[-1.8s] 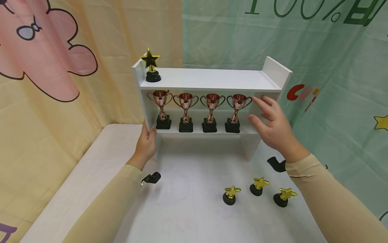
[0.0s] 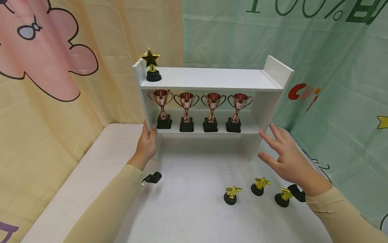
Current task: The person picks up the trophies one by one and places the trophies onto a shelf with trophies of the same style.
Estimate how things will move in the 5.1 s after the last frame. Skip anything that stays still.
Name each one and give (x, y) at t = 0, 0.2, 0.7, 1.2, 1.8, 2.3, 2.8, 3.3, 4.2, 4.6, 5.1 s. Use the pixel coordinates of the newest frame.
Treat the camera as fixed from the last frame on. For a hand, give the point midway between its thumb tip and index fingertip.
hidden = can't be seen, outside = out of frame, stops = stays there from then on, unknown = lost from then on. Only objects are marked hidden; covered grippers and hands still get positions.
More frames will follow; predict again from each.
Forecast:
right hand: (258, 144) (258, 148) (258, 154) (263, 162) (273, 176) (276, 184) (276, 186) (278, 189) (282, 193) stops

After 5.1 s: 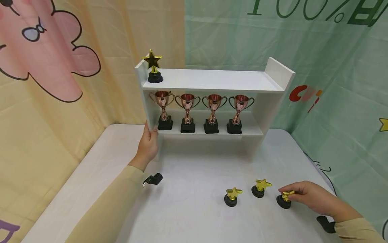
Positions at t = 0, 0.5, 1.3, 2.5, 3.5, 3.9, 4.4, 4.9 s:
gold star trophy with black base: (286, 199) (285, 199) (285, 199) (290, 190) (277, 173) (266, 162) (250, 146) (238, 135)
right hand: (283, 197) (283, 197) (284, 196) (287, 183) (275, 164) (265, 155) (248, 140) (235, 126)

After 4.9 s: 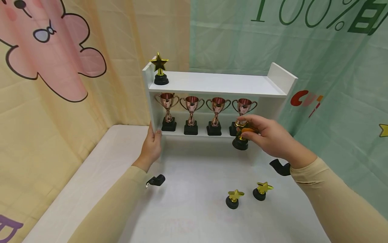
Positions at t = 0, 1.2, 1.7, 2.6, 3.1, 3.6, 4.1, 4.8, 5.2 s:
gold star trophy with black base: (242, 136) (223, 113) (219, 103) (207, 85) (201, 78) (193, 76) stops
right hand: (238, 128) (218, 100) (215, 89) (202, 68) (196, 60) (185, 58) stops

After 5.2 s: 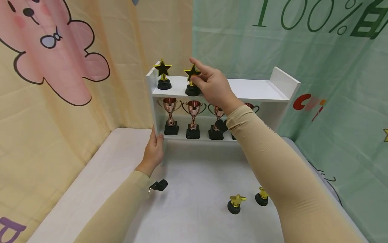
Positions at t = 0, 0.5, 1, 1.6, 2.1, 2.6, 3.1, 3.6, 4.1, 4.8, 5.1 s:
right hand: (188, 66) (189, 66) (189, 66) (189, 66) (189, 66) (189, 66) (189, 66) (190, 66) (193, 63) (210, 72) (218, 82)

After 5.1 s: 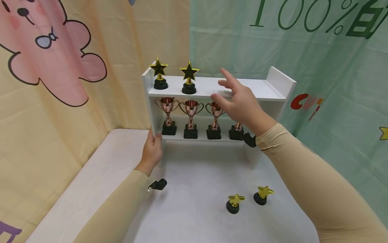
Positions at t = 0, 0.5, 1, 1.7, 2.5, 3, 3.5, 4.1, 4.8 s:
right hand: (214, 81) (218, 108) (218, 133) (220, 150) (224, 163) (231, 168) (239, 173) (244, 181) (250, 187)

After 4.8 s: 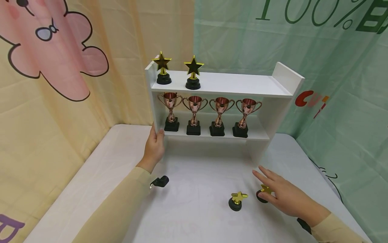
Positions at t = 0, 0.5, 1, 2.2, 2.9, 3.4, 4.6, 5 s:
gold star trophy with black base: (264, 193) (264, 193) (264, 193) (265, 192) (265, 192) (265, 190) (263, 176) (261, 170)
right hand: (254, 185) (258, 187) (260, 189) (263, 189) (264, 190) (264, 187) (262, 172) (260, 165)

